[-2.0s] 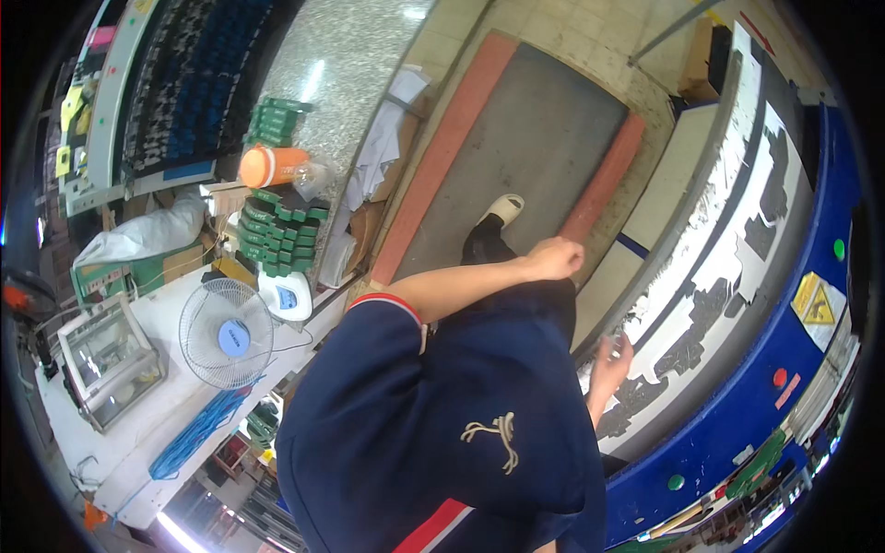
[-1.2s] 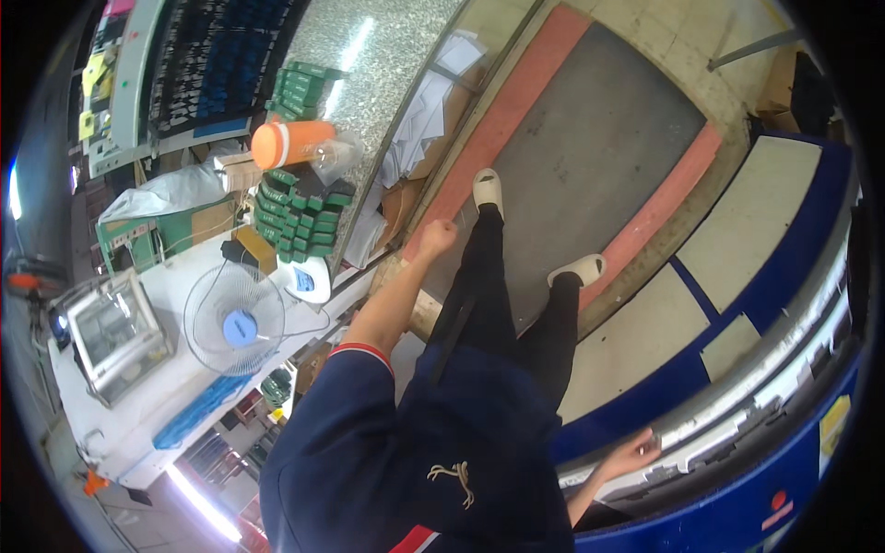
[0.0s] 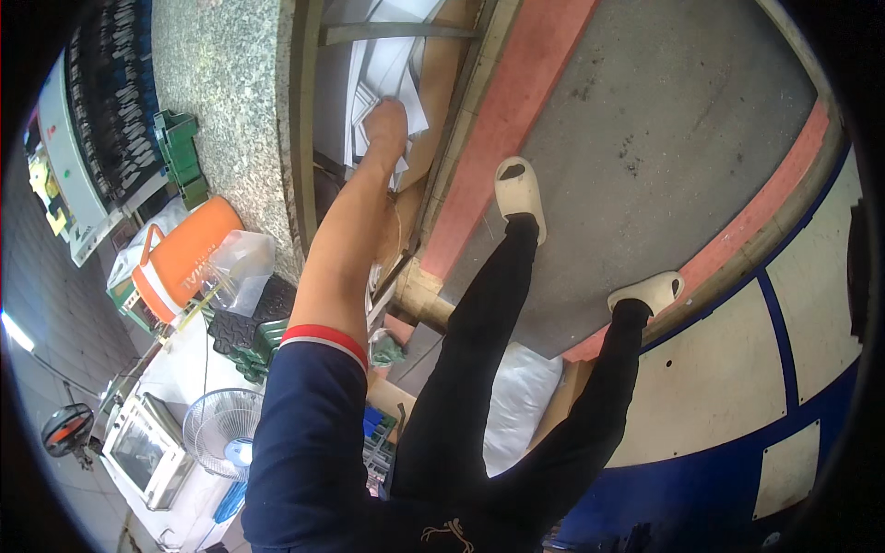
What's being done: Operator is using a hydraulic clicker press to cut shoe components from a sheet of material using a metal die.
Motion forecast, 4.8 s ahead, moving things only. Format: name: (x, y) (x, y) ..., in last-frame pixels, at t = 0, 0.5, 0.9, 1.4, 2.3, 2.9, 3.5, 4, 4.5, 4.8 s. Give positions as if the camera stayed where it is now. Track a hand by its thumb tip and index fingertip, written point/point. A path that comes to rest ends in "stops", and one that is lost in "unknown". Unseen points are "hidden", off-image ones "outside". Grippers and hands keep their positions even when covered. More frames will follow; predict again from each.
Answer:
bunch of long white strips: (390, 76) (410, 109) (413, 100) (406, 88) (613, 419) hidden hidden hidden hidden hidden
left hand: (393, 112)/(388, 111) (428, 117)/(427, 118) (439, 116)/(399, 109) (443, 117)/(397, 89) (610, 453)/(609, 366) unknown

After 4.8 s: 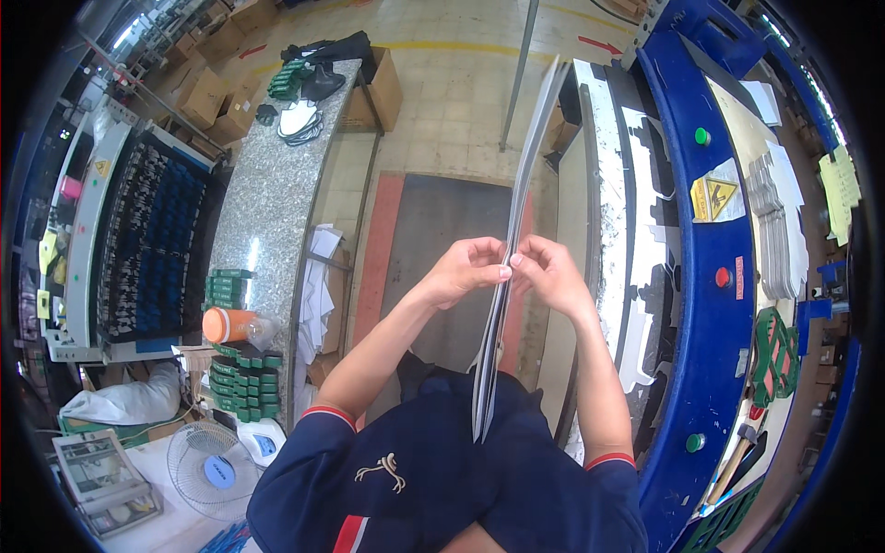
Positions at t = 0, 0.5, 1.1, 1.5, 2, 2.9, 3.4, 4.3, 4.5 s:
bunch of long white strips: (510, 246) (494, 248) (396, 302) (383, 315) (393, 313) (305, 318) (297, 317) hidden hidden
long grey material strip: hidden hidden (441, 294) (397, 320) (406, 337) (454, 349) (455, 360) (446, 285) (523, 244)
left hand: (509, 269)/(510, 258) (499, 266)/(495, 260) (400, 299)/(392, 297) (390, 328)/(383, 327) (397, 328)/(391, 328) (329, 346)/(315, 345) (306, 327)/(293, 327) (430, 267)/(444, 278) (507, 260)/(508, 253)
right hand: (512, 255)/(514, 264) (499, 252)/(500, 263) (456, 293)/(459, 301) (403, 320)/(403, 315) (410, 322)/(410, 326) (466, 343)/(463, 346) (466, 348)/(461, 351) (455, 324)/(462, 317) (501, 324)/(522, 315)

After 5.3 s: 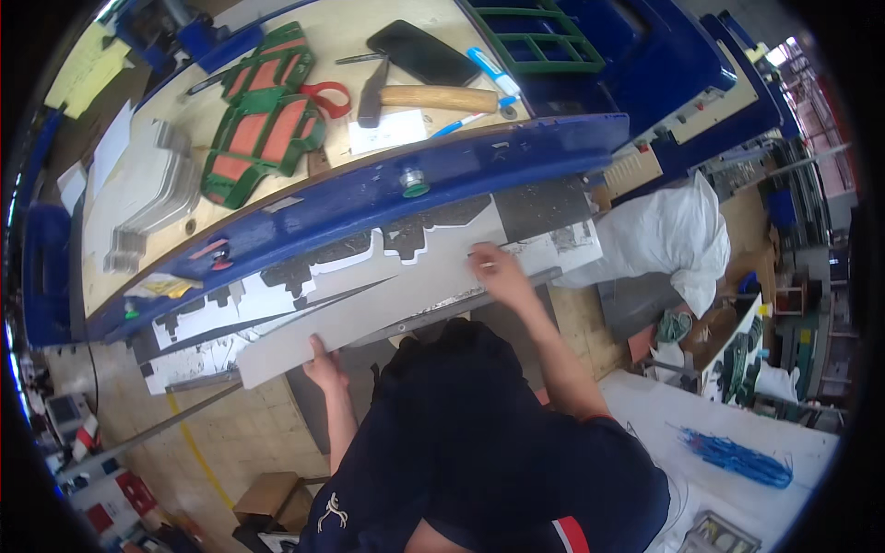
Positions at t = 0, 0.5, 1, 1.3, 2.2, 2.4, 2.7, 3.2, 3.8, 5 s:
long grey material strip: (380, 307) (385, 311) (393, 313) (375, 312) (362, 331) (342, 308) (346, 333) (283, 321) (315, 319) (580, 295)
bunch of white paper scraps: hidden hidden hidden hidden hidden hidden hidden hidden (230, 351) (335, 312)
left hand: (311, 336)/(309, 333) (338, 329)/(336, 331) (307, 371)/(306, 322) (258, 377)/(259, 328) (262, 357)/(256, 347) (249, 365)/(243, 355) (252, 369)/(245, 355) (198, 354)/(194, 353) (230, 347)/(214, 346) (345, 314)/(307, 315)
right hand: (472, 261)/(473, 252) (506, 275)/(511, 263) (501, 273)/(493, 274) (514, 274)/(506, 274) (489, 282)/(491, 281) (497, 280)/(498, 277) (495, 284)/(468, 272) (413, 301)/(411, 296) (451, 261)/(447, 255) (765, 177)/(756, 171)

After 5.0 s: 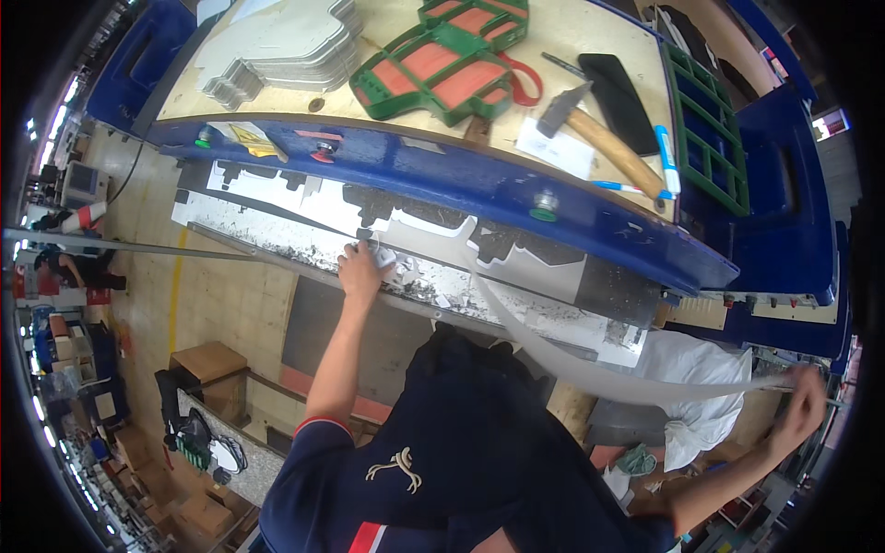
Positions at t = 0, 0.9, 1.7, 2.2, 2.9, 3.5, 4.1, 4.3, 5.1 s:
long grey material strip: (608, 383) (691, 95) (705, 115) (716, 153) stops
bunch of white paper scraps: (384, 259) (410, 275) (441, 282) (458, 284) (454, 288) (675, 333) hidden hidden hidden
left hand: (393, 266)/(358, 245) (418, 284)/(369, 244) (434, 295)/(412, 263) (448, 293)/(420, 262) (454, 299)/(448, 285) (582, 322)/(585, 305) (368, 281)/(347, 279) (409, 292)/(392, 294) (459, 318)/(465, 287)
right hand: (803, 385)/(800, 375) (772, 189)/(772, 199) (757, 215)/(757, 221) (486, 308)/(486, 286) (461, 299)/(465, 286) (667, 341)/(672, 335) (619, 337)/(622, 328) (539, 324)/(551, 307) (468, 326)/(470, 295)

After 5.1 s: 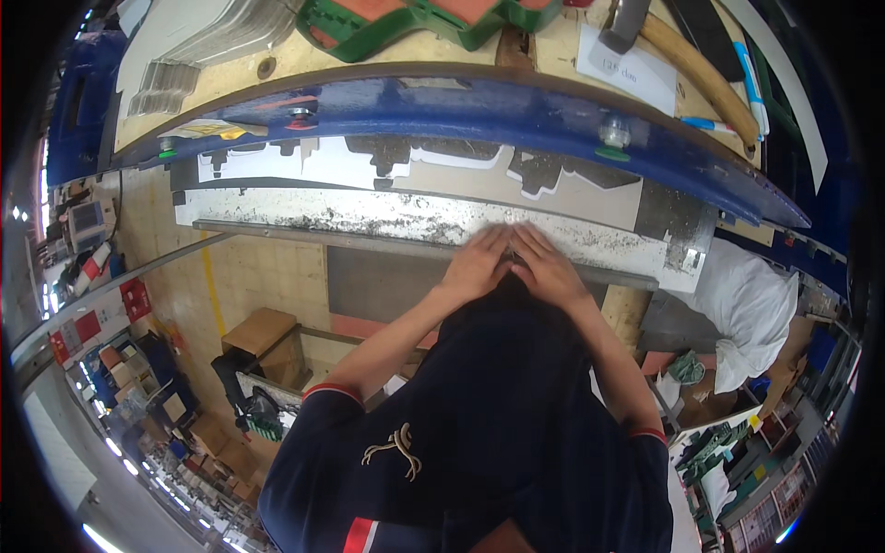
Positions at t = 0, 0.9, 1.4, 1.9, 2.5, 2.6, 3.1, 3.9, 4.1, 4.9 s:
handful of small white scraps: (510, 252) (553, 241) (728, 250) hidden hidden hidden hidden hidden hidden hidden
grey sheet with cut-out holes: (394, 166) (394, 166) (394, 166) (394, 166) (394, 166) (394, 166) (394, 166) (394, 166) (394, 166) (431, 185)
large dark cutting board: (449, 166) (449, 166) (449, 166) (449, 166) (449, 166) (449, 166) (449, 166) (449, 166) (449, 166) (485, 188)
worn white sliding press tray: (436, 221) (436, 221) (436, 221) (436, 221) (436, 221) (436, 221) (436, 221) (436, 221) (436, 221) (535, 282)
left hand: (506, 258)/(509, 222) (550, 256)/(546, 246) (721, 250)/(717, 248) (633, 247)/(634, 239) (610, 226)/(612, 225) (614, 225)/(614, 227) (468, 261)/(457, 260) (317, 139)/(342, 149) (513, 260)/(502, 267) (523, 288)/(522, 290)
right hand: (517, 265)/(515, 230) (559, 255)/(561, 246) (725, 251)/(723, 249) (720, 282)/(719, 274) (674, 237)/(685, 232) (675, 239)/(686, 234) (681, 251)/(684, 246) (642, 250)/(643, 257) (684, 258)/(701, 249) (670, 296)/(673, 303)

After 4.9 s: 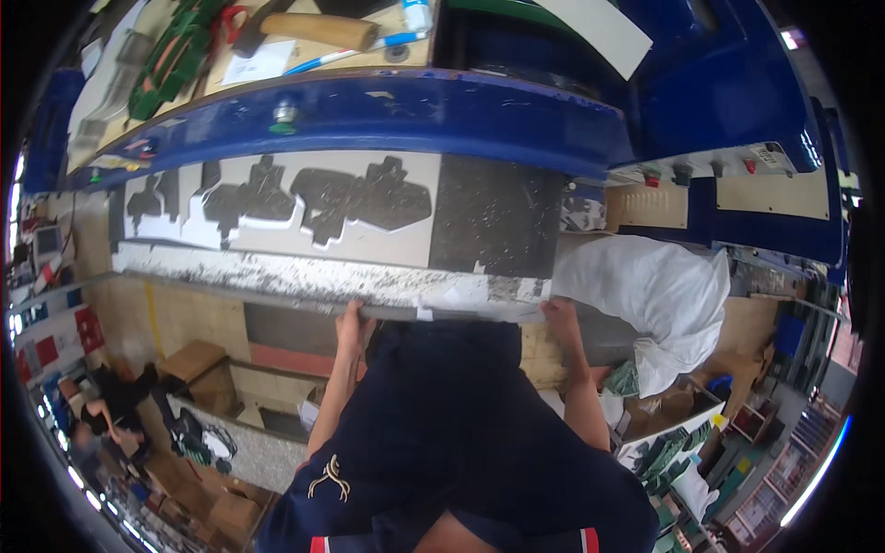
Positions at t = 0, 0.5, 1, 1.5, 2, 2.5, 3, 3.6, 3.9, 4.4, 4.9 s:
worn white sliding press tray: (332, 281) (316, 301) stops
left hand: (357, 297)/(363, 301) (402, 297)/(391, 305) (531, 287)/(555, 276) (532, 293)/(547, 281) (554, 284)/(560, 279) (573, 316)/(575, 309) (370, 246)/(380, 249) (371, 239)/(376, 248) (331, 259)/(341, 251) (334, 242)/(311, 222) (323, 239)/(299, 220)
right hand: (542, 301)/(549, 309) (568, 274)/(551, 285) (560, 271)/(542, 284) (562, 278)/(550, 284) (571, 250)/(555, 265) (560, 242)/(555, 238) (579, 233)/(562, 235) (583, 232)/(573, 234) (575, 240)/(562, 237) (579, 245)/(565, 237) (579, 247)/(564, 242)

